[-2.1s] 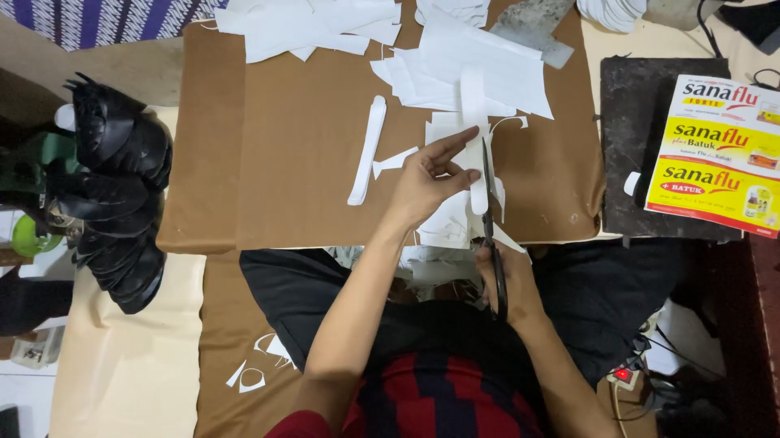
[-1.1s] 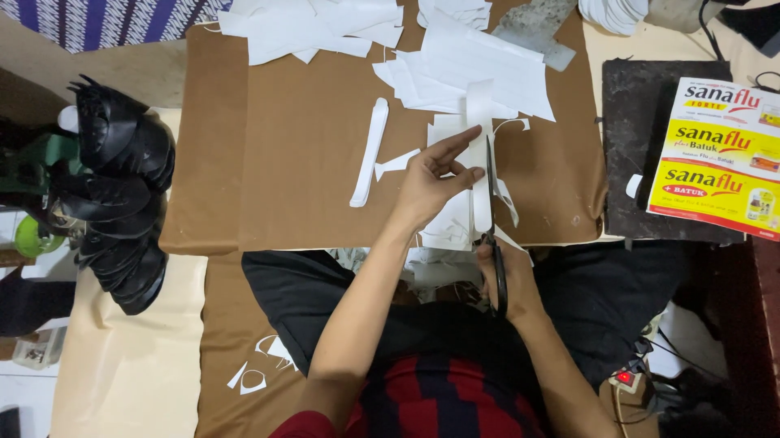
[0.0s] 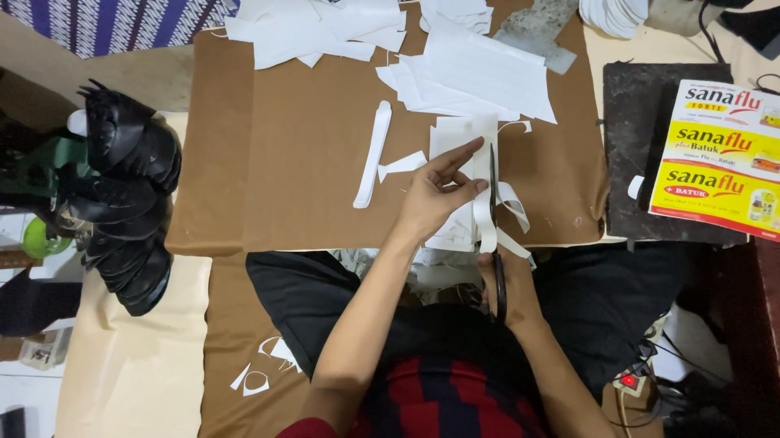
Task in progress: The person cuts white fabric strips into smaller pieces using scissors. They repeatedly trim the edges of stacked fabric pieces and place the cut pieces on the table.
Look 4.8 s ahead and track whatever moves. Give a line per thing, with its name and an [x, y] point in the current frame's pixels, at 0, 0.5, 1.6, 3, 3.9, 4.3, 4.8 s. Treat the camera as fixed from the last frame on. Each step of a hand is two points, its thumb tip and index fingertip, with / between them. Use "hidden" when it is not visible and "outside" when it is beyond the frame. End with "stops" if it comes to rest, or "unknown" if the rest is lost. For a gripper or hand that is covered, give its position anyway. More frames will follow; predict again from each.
large black scissors: [496, 237] [495, 239] [497, 233] [496, 230] [497, 226] [504, 225] [513, 197]
narrow white fabric strip: [484, 189] [486, 193] [468, 211] [473, 181] [465, 174] [465, 167] [387, 168]
left hand: [484, 184]/[475, 146] [483, 180]/[475, 135] [486, 174]/[482, 179] [484, 173]/[483, 180] [480, 187]/[476, 184] [475, 180]/[469, 176] [393, 155]/[403, 138]
right hand: [482, 243]/[476, 271] [478, 247]/[476, 277] [489, 252]/[476, 273] [490, 254]/[487, 283] [507, 246]/[484, 270] [514, 238]/[505, 276] [491, 206]/[515, 223]

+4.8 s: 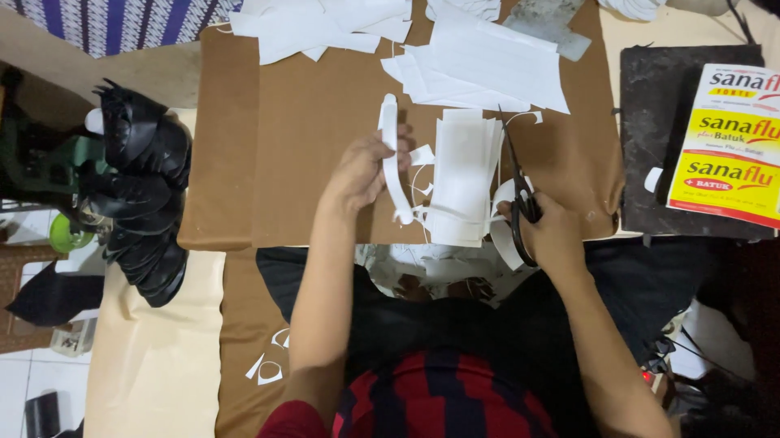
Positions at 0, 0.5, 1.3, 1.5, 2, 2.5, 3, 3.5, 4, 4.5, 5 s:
large black scissors: [520, 192] [524, 189] [589, 203] [589, 178] [607, 208] [506, 259] [502, 253] [529, 246] [571, 214] [573, 186] [500, 258]
narrow white fabric strip: [390, 164] [389, 134] [378, 151] stops
wide white fabric strip: [506, 241] [506, 241] [493, 232] [469, 292] [482, 221] [439, 177] [474, 196] [477, 182] [458, 234] [494, 207] [442, 167]
left hand: [398, 150]/[408, 133] [390, 135]/[368, 125] [499, 187]/[493, 189] [492, 236]/[485, 243] [483, 228]/[497, 222] [463, 168]/[449, 146] [480, 186]/[468, 165] [465, 201]/[467, 179] [427, 149]/[416, 139] [483, 230]/[471, 181] [449, 179]/[439, 132]
right hand: [498, 202]/[522, 220] [509, 202]/[514, 214] [535, 209]/[561, 204] [530, 202]/[559, 199] [534, 186]/[567, 199] [493, 285]/[485, 285] [482, 267]/[486, 271] [518, 269]/[517, 264] [511, 246]/[528, 231] [494, 202]/[522, 203] [487, 285]/[482, 270]

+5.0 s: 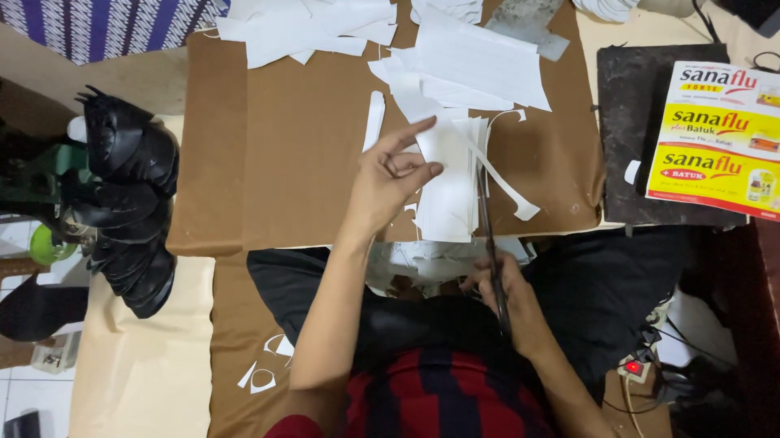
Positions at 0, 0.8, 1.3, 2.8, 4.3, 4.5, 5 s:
wide white fabric strip: [433, 136] [456, 158] [466, 159] [467, 163] stops
left hand: [439, 173]/[427, 127] [461, 197]/[457, 152] [467, 189]/[460, 148] [471, 197]/[465, 151] [473, 202]/[464, 155] [470, 194]/[458, 142] [472, 199]/[460, 157]
right hand: [480, 276]/[475, 263] [469, 280]/[468, 268] [482, 275]/[470, 273] [475, 268]/[479, 290] [476, 271]/[481, 297] [477, 273]/[481, 300] [479, 274]/[478, 295]

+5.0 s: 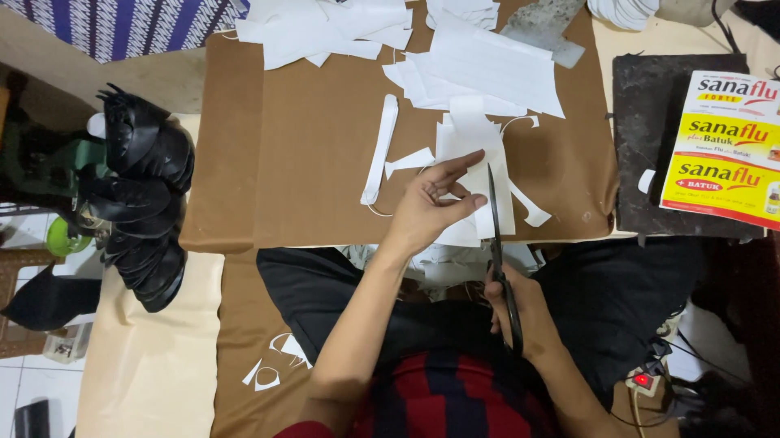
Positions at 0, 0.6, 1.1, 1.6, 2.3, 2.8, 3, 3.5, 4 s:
wide white fabric strip: [483, 168] [479, 167] [480, 163] [479, 163] [484, 178] [479, 179] [487, 185] stops
left hand: [484, 203]/[473, 161] [485, 199]/[470, 141] [482, 198]/[472, 156] [481, 200]/[471, 151] [484, 196]/[474, 153] [475, 177]/[463, 133] [486, 196]/[472, 148] [484, 197]/[473, 153] [486, 187]/[473, 141]
right hand: [488, 278]/[486, 299] [478, 281]/[485, 303] [483, 274]/[483, 298] [479, 273]/[484, 300] [486, 265]/[479, 286] [480, 269]/[484, 300] [484, 269]/[484, 293] [479, 262]/[475, 280] [477, 268]/[478, 286]

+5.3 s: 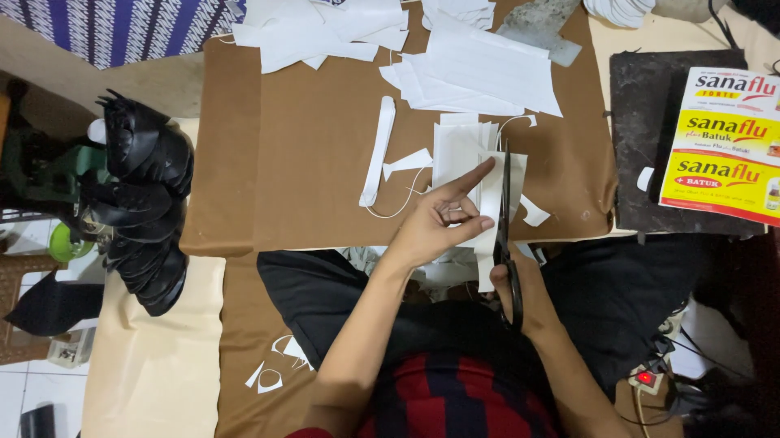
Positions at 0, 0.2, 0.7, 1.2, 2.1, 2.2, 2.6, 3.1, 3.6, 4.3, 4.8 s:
large black scissors: [503, 235] [504, 234] [500, 233] [502, 231] [503, 228] [507, 226] [492, 224] [489, 224] [490, 226] [491, 233] [491, 234]
wide white fabric strip: [494, 209] [484, 217] [482, 209] [479, 178] [459, 165] [451, 143] [470, 161] [467, 169] [460, 165] [464, 156] [465, 151]
left hand: [491, 227]/[484, 170] [486, 219]/[477, 156] [491, 193]/[479, 201] [479, 180]/[477, 183] [479, 165]/[482, 162] [468, 135]/[466, 118] [481, 165]/[469, 156] [478, 177]/[462, 166] [478, 180]/[460, 166] [474, 177]/[460, 148] [475, 176]/[463, 145]
right hand: [496, 257]/[476, 244] [498, 264]/[486, 275] [504, 267]/[481, 269] [506, 257]/[486, 274] [503, 253]/[503, 282] [514, 241]/[494, 277] [491, 240]/[472, 277] [484, 246]/[470, 262] [486, 253]/[473, 267] [488, 255]/[484, 279] [484, 256]/[484, 282]

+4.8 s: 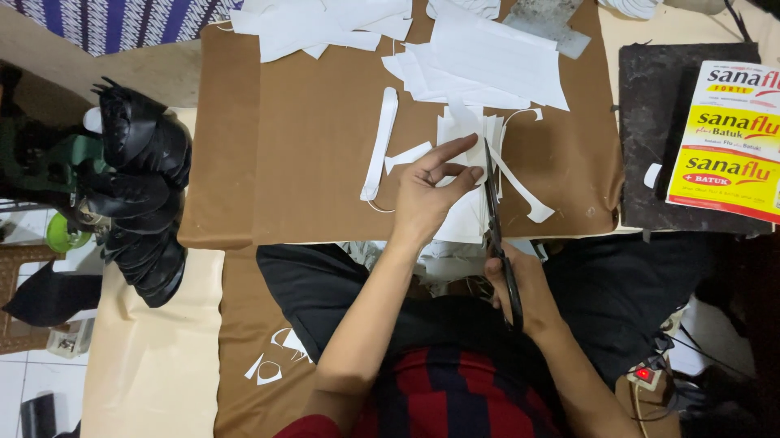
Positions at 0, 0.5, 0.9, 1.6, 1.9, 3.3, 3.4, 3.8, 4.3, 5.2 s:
wide white fabric strip: [470, 146] [473, 147] [473, 142] [474, 135] [481, 130] [481, 140] [483, 141] [479, 147] [485, 162] [486, 181]
left hand: [480, 171]/[469, 140] [477, 165]/[471, 133] [482, 177]/[474, 137] [483, 177]/[474, 131] [487, 176]/[477, 133] [486, 172]/[478, 130] [486, 173]/[478, 130] [481, 156]/[473, 114] [484, 173]/[476, 130] [487, 178]/[479, 134]
right hand: [488, 253]/[487, 279] [488, 253]/[488, 280] [488, 256]/[488, 277] [482, 255]/[487, 279] [486, 258]/[485, 274] [488, 251]/[481, 263] [484, 249]/[483, 268] [479, 255]/[483, 274] [486, 252]/[487, 271] [490, 255]/[483, 259]

